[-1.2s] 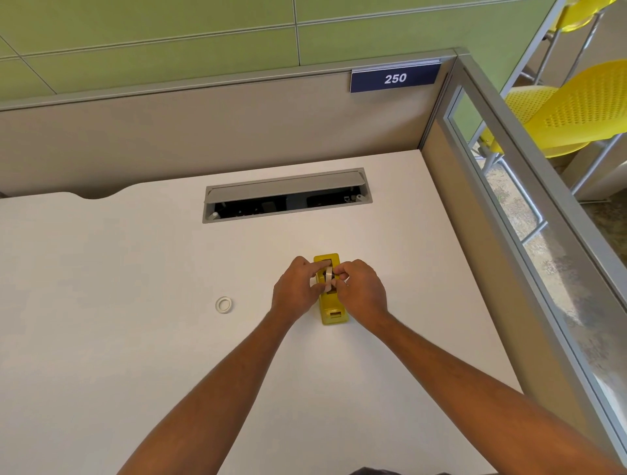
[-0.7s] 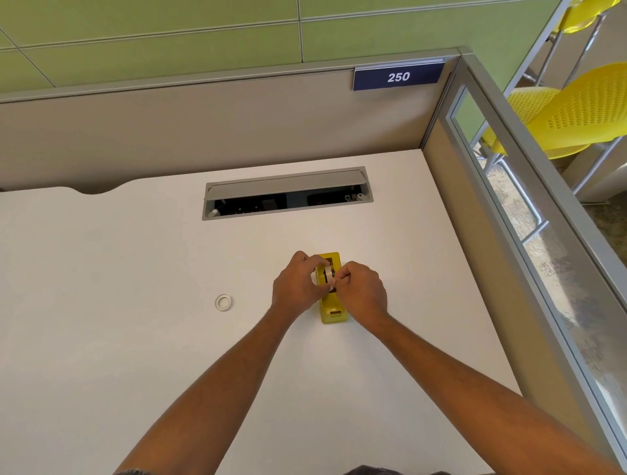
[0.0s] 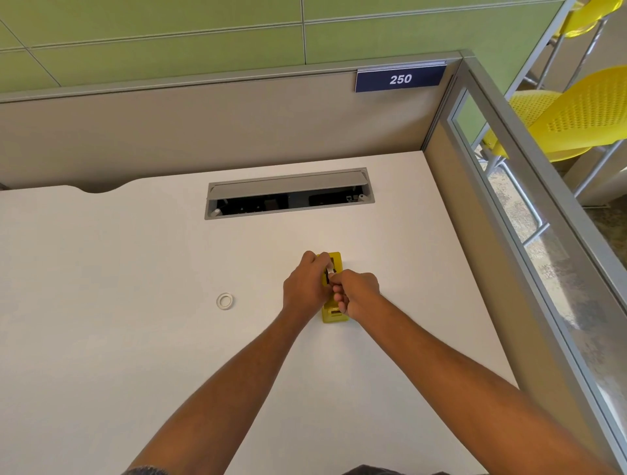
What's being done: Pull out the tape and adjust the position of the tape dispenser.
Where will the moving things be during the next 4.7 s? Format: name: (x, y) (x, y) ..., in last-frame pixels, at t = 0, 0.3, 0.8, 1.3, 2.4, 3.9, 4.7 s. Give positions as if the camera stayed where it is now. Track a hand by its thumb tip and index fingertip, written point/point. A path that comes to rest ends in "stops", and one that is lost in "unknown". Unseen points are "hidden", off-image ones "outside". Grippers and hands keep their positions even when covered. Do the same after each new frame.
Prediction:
left hand: (329, 283)/(327, 271) (330, 282)/(327, 270) (323, 292)/(325, 262) (323, 292)/(325, 263) (324, 294)/(325, 265) (339, 305)/(324, 261) (341, 307)/(325, 261)
right hand: (331, 280)/(333, 285) (330, 280)/(332, 285) (327, 285)/(333, 288) (331, 289)/(338, 297) (336, 313)/(344, 314) (337, 325)/(342, 323) (339, 328)/(342, 331)

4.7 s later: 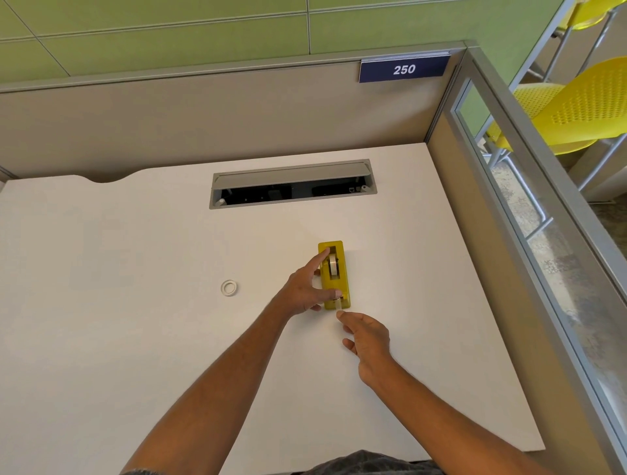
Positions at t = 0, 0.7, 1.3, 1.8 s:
left hand: (342, 293)/(327, 248) (341, 295)/(328, 250) (343, 299)/(328, 251) (342, 318)/(324, 254)
right hand: (340, 314)/(344, 316) (343, 326)/(345, 328) (349, 320)/(349, 320) (355, 299)/(354, 299)

